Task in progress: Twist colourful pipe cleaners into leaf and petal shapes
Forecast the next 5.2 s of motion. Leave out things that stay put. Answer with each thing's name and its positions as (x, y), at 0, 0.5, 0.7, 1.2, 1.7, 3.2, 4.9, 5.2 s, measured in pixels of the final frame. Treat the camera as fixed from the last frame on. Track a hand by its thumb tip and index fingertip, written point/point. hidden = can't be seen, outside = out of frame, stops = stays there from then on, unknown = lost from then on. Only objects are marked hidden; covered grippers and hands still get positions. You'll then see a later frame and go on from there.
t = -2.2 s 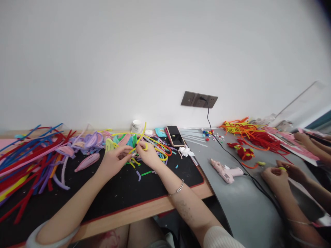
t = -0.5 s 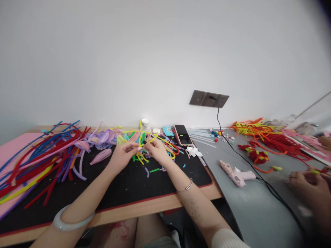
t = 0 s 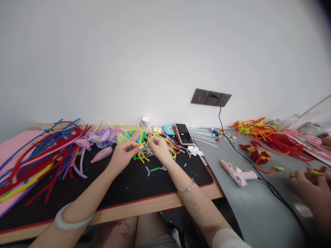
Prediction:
right hand: (147, 141)/(150, 146) (138, 147)/(148, 154) (142, 143)/(148, 153) (144, 144)/(150, 150) stops

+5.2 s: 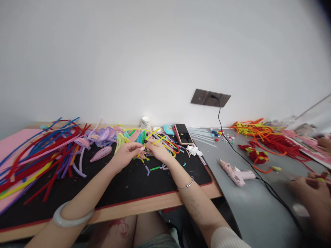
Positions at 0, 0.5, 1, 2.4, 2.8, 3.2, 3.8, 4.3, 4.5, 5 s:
left hand: (147, 150)/(145, 149) (146, 150)/(145, 150) (147, 152)/(142, 152) (142, 150)/(144, 151) (144, 149)/(144, 150) (146, 150)/(145, 152) (141, 148)/(143, 148) (145, 154)/(142, 158) (147, 153)/(145, 152) (141, 147)/(139, 150)

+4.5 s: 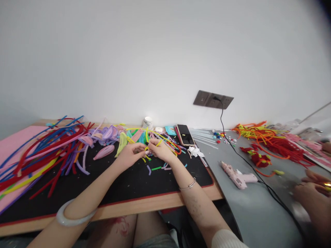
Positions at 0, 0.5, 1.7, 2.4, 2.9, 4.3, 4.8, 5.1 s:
yellow pipe cleaner bunch: (147, 147) (145, 145) (146, 147) (147, 147) (147, 145) (145, 142) stops
left hand: (149, 153)/(148, 151) (143, 147)/(142, 149) (144, 150)/(143, 155) (148, 149)/(146, 154) (149, 148)/(148, 150) (143, 144)/(143, 146) (139, 142)/(139, 144) (137, 143)/(139, 143)
right hand: (146, 144)/(153, 148) (146, 143)/(151, 149) (145, 142)/(152, 150) (146, 144)/(151, 149) (147, 142)/(152, 148) (146, 143)/(150, 148) (151, 135)/(150, 150) (150, 135)/(148, 149)

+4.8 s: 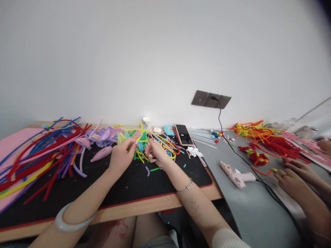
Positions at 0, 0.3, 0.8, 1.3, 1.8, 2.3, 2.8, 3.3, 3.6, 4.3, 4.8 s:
yellow pipe cleaner bunch: (143, 141) (143, 142) (145, 147) (147, 148) (145, 149) (144, 145) stops
left hand: (137, 143)/(137, 145) (135, 144)/(137, 143) (141, 151)/(147, 149) (141, 151)/(146, 152) (146, 153)/(142, 154) (142, 148)/(143, 150) (143, 150)/(144, 154) (147, 150)/(143, 153) (147, 151)/(147, 150) (146, 148)/(143, 151) (142, 147)/(145, 150)
right hand: (150, 135)/(148, 151) (148, 136)/(146, 150) (144, 145)/(151, 150) (146, 146)/(152, 150) (147, 143)/(151, 150) (142, 142)/(148, 149) (146, 146)/(153, 149) (146, 145)/(153, 148) (146, 146)/(152, 148) (146, 141)/(151, 149) (145, 142)/(151, 149)

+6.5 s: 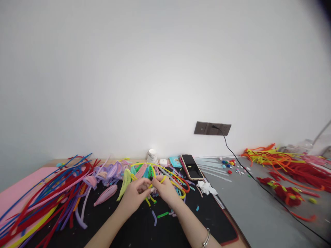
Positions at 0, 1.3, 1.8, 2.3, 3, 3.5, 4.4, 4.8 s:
left hand: (154, 189)/(152, 188) (150, 185)/(148, 186) (148, 189)/(149, 193) (152, 189)/(151, 191) (153, 187)/(149, 189) (151, 184)/(151, 182) (149, 187)/(144, 195) (149, 185)/(142, 193)
right hand: (150, 179)/(157, 188) (152, 181)/(157, 184) (155, 173)/(156, 184) (150, 182)/(154, 189) stops

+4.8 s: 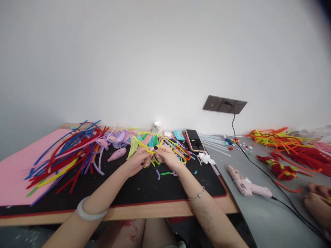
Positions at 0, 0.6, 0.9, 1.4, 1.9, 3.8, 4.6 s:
yellow pipe cleaner bunch: (154, 152) (155, 153) (154, 152) (154, 148) (153, 145) (156, 150) (155, 148)
left hand: (155, 150)/(149, 156) (154, 148)/(146, 155) (150, 145)/(145, 153) (152, 147)/(147, 155) unknown
right hand: (155, 148)/(160, 156) (156, 146)/(157, 156) (157, 145)/(160, 152) (156, 147)/(159, 154) (160, 141)/(161, 146) (157, 145)/(161, 154) (156, 145)/(162, 153)

